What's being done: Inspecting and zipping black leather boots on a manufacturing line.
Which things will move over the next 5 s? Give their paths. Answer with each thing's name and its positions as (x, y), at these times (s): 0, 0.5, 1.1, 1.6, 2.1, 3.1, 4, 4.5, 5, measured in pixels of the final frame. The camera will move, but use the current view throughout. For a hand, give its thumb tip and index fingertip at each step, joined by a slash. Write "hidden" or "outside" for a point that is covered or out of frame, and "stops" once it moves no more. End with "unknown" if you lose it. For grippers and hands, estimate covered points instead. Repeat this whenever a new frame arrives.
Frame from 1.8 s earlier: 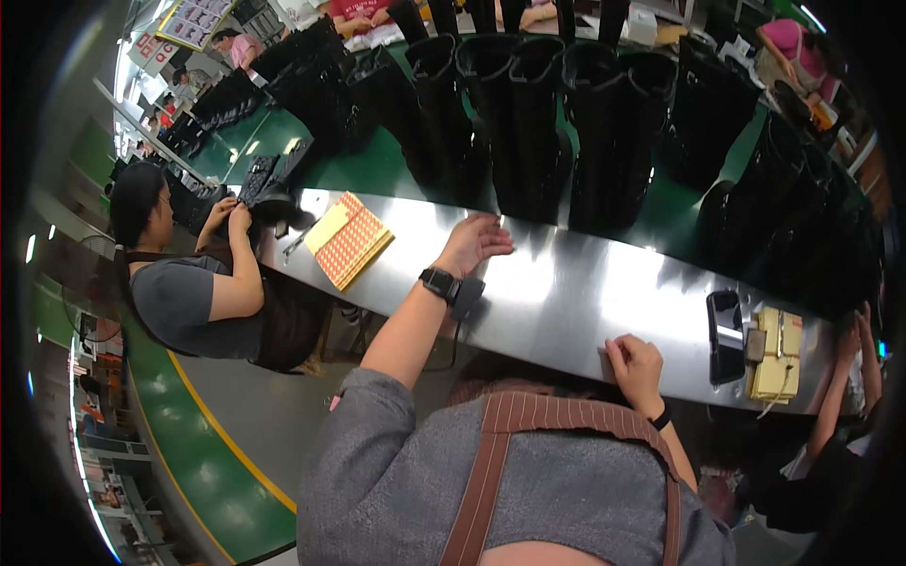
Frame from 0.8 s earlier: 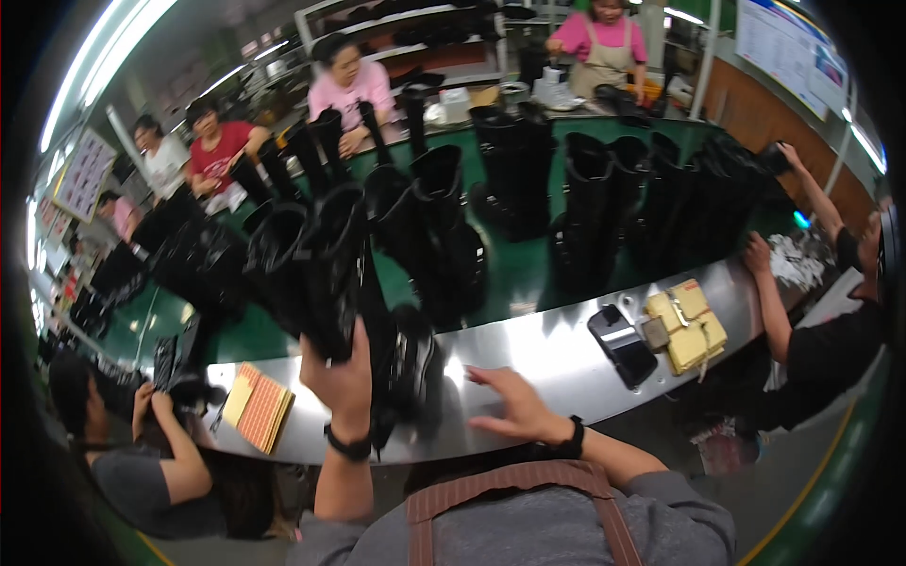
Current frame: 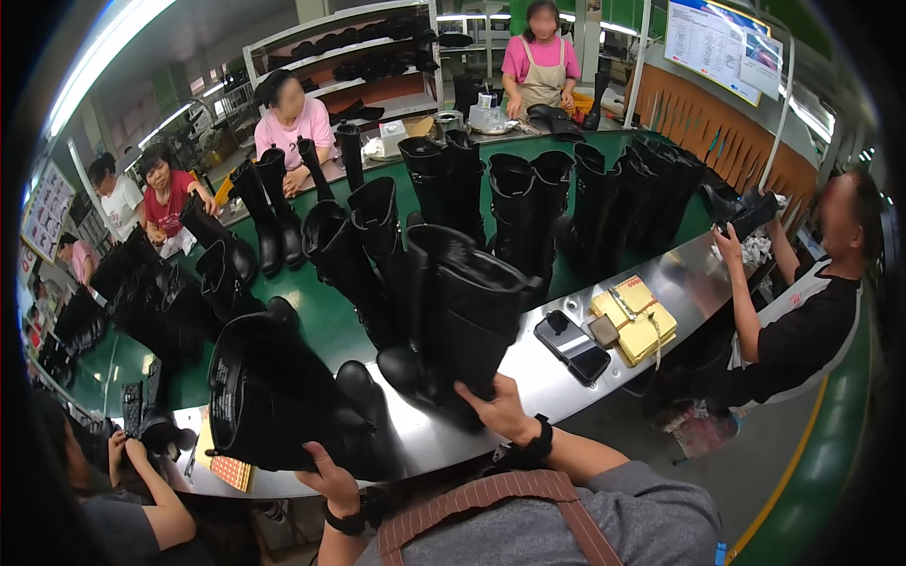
black quilted leather boot: (290, 403) (325, 383) (310, 382) (320, 380) (317, 375) (317, 375) (336, 375) (322, 382) (309, 391)
black quilted leather boot: (453, 318) (497, 322) (515, 322) (515, 322) (515, 322) (492, 319) (500, 326) (483, 330) (463, 330)
left hand: (307, 443)/(304, 428) (373, 417)/(366, 408) (394, 444)/(372, 428) (396, 438)/(374, 423) (439, 435)/(437, 432) (430, 327)/(452, 347) (401, 439)/(361, 413) (388, 432)/(368, 418) (378, 432)/(363, 415)
right hand: (456, 388)/(457, 371) (482, 393)/(495, 367) (397, 423)/(404, 415) (359, 362)/(372, 401) (512, 416)/(528, 369) (483, 405)/(492, 376) (487, 409)/(491, 384) (479, 413)/(490, 383) (473, 413)/(489, 366)

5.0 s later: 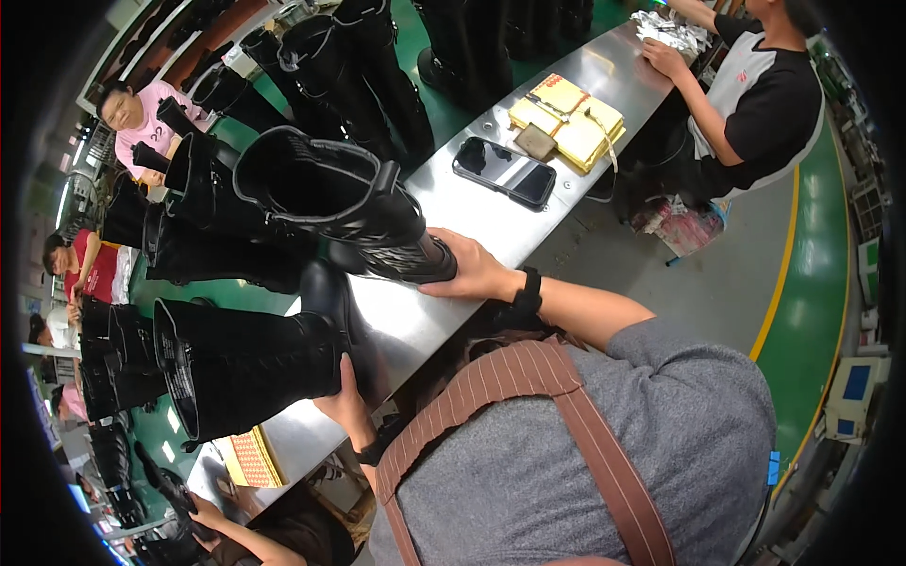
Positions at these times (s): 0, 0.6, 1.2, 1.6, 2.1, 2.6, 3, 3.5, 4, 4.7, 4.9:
black quilted leather boot: (262, 361) (263, 363) (271, 348) (261, 343) (264, 366) (239, 372) (235, 378) (236, 377) (239, 364) (262, 322) (273, 376)
black quilted leather boot: (354, 212) (351, 213) (351, 213) (351, 213) (351, 213) (351, 213) (351, 213) (351, 213) (351, 213) (341, 232) (358, 272)
small metal thread snips: (552, 108) (569, 95) (586, 84) (550, 325) (249, 304) (234, 311) (221, 315) (309, 340) (554, 71) (547, 110) (547, 110)
left hand: (346, 359)/(325, 349) (341, 358)/(318, 353) (351, 352)/(327, 348) (295, 435)/(241, 413) (193, 327)/(142, 291) (174, 322)/(136, 292) (175, 325)/(131, 288) (172, 328)/(135, 293) (179, 506)/(172, 471) (352, 352)/(328, 343) (341, 362)/(329, 343)
right hand: (426, 291)/(420, 231) (522, 136)/(520, 111) (581, 83)/(587, 82) (561, 273)/(548, 282) (256, 303)/(260, 317) (243, 321)/(250, 320) (228, 325)/(241, 320) (316, 349)/(325, 356) (571, 81)/(570, 65) (424, 290)/(420, 255) (411, 282)/(398, 269)

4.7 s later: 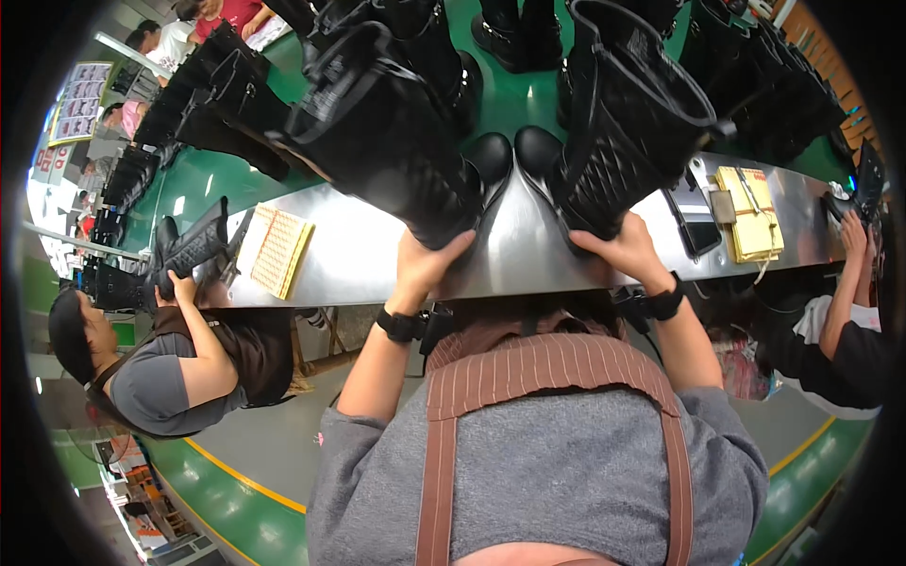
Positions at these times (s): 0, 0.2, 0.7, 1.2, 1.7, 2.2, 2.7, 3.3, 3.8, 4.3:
black quilted leather boot: (396, 149) (371, 199) (365, 205) (588, 289) (463, 102) (446, 100) (442, 91) (469, 108) (637, 243) (619, 275)
black quilted leather boot: (620, 134) (639, 175) (663, 168) (665, 238) (588, 106) (569, 101) (565, 71) (574, 103) (676, 346) (636, 380)
left hand: (469, 235)/(448, 211) (464, 234)/(462, 210) (493, 227)/(485, 197) (469, 203)/(504, 188) (412, 213)/(463, 181) (413, 220)/(452, 187) (422, 221)/(452, 189) (426, 219)/(490, 197) (485, 219)/(529, 219) (483, 232)/(526, 237)
right hand: (575, 237)/(589, 208) (581, 222)/(571, 202) (563, 217)/(554, 194) (598, 214)/(567, 198) (638, 190)/(592, 173) (625, 193)/(579, 178) (617, 195)/(579, 177) (576, 230)/(555, 206) (733, 196)/(710, 68) (748, 269)/(682, 195)

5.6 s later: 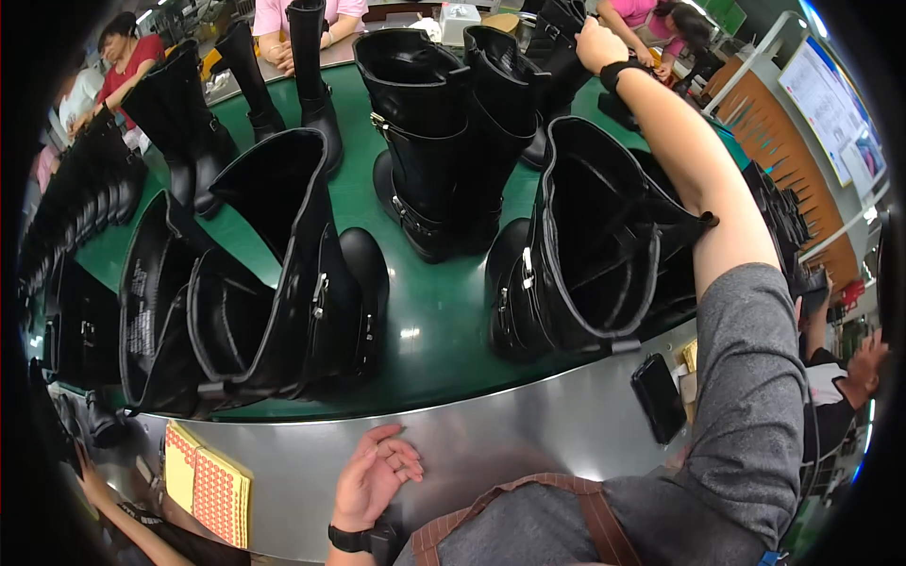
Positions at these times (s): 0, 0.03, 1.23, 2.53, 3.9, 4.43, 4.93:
black quilted leather boot: (555, 64) (554, 65) (626, 74) stops
black quilted leather boot: (573, 42) (573, 44) (671, 86) stops
black quilted leather boot: (420, 149) (420, 149) (411, 50) outside (321, 488) (337, 483) (334, 480)
black quilted leather boot: (495, 120) (495, 120) (471, 72) outside (618, 414) (596, 416) (573, 447)
left hand: (368, 450)/(395, 428) (369, 451)/(396, 429) (390, 426)/(413, 412) (294, 563)/(289, 533) (452, 550)/(439, 523) (432, 554)/(445, 522) (456, 495)/(442, 465)
right hand: (577, 32)/(588, 22) (575, 30)/(585, 18) outside unknown

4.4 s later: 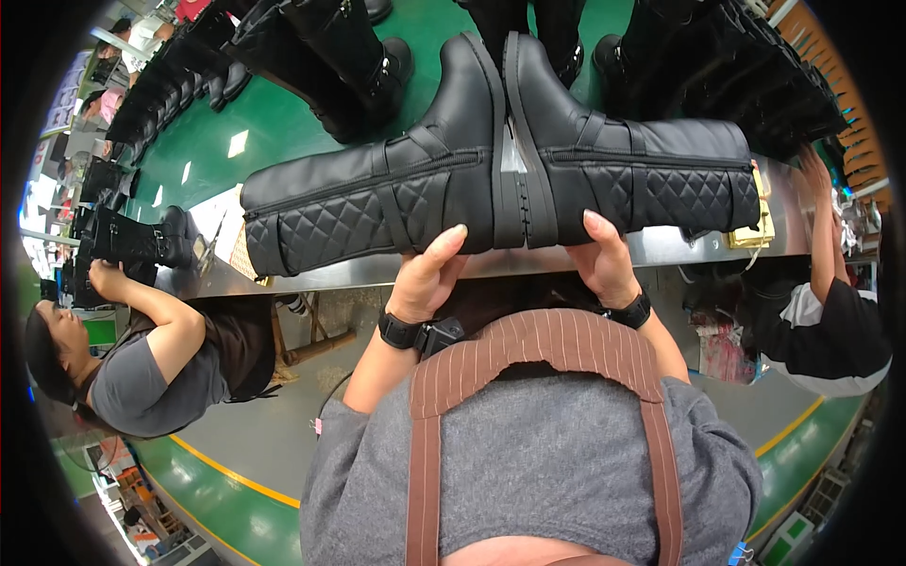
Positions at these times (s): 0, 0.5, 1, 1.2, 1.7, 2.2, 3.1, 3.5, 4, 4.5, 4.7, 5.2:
black quilted leather boot: (382, 191) (379, 226) (438, 238) (581, 276) (495, 201) (416, 105) (418, 71) (425, 90) (425, 119) (418, 75) stops
black quilted leather boot: (623, 167) (607, 203) (610, 231) (655, 221) (659, 201) (572, 98) (552, 60) (556, 76) (563, 100) (558, 59) stops
left hand: (446, 233)/(467, 207) (487, 217)/(479, 189) (447, 193)/(423, 151) (457, 170)/(464, 149) (430, 188)/(472, 180) (383, 193)/(426, 167) (408, 201)/(420, 172) (407, 193)/(423, 174) (394, 194)/(418, 167) (402, 205)/(401, 177) (408, 202)/(403, 175) (412, 205)/(410, 178)
right hand: (587, 218)/(556, 198) (528, 227)/(531, 167) (568, 167)/(535, 146) (577, 194)/(554, 169) (569, 169)/(540, 168) (624, 171)/(584, 152) (605, 180)/(571, 167) (609, 173)/(577, 162) (612, 166)/(584, 158) (614, 175)/(580, 165) stops

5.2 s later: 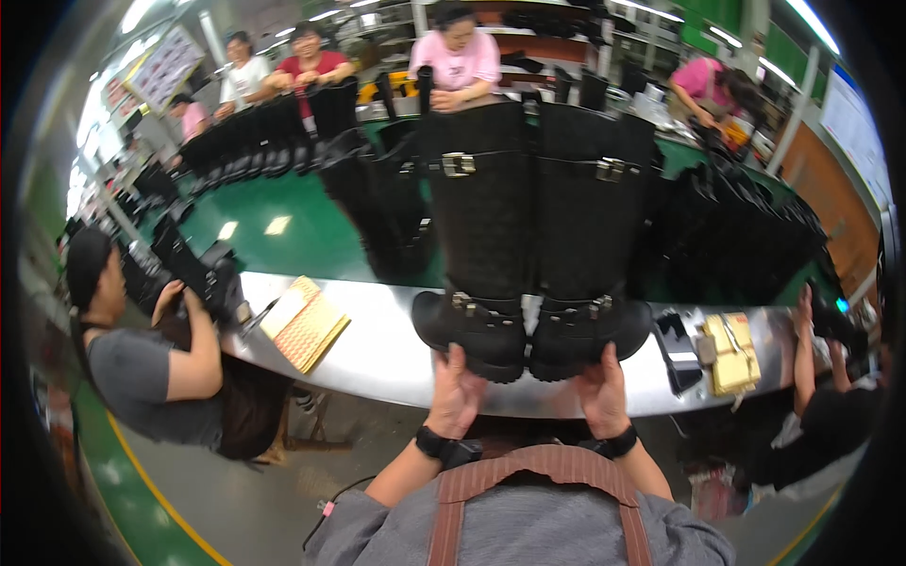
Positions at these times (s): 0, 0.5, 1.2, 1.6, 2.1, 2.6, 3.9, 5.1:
black quilted leather boot: (478, 238) (533, 291) (542, 320) (540, 317) (534, 292) (427, 48) hidden (565, 129)
black quilted leather boot: (587, 241) (615, 292) (544, 228) (557, 228) (574, 337) (484, 56) hidden (590, 132)
black quilted leather boot: (495, 177) (495, 177) (495, 177) (495, 177) (495, 177) (495, 177) (495, 177) (443, 284)
black quilted leather boot: (562, 156) (562, 156) (562, 156) (562, 156) (562, 156) (562, 156) (562, 156) (542, 303)
left hand: (455, 345)/(453, 323) (472, 350)/(507, 342) (516, 367)/(506, 313) (516, 356)/(506, 320) (442, 329)/(443, 282) (381, 301)/(393, 296) (406, 299)/(412, 295) (489, 383)/(456, 346)
right hand: (610, 344)/(589, 335) (575, 405)/(582, 326) (526, 398)/(532, 339) (609, 392)/(613, 325) (587, 267)/(604, 248) outside unknown

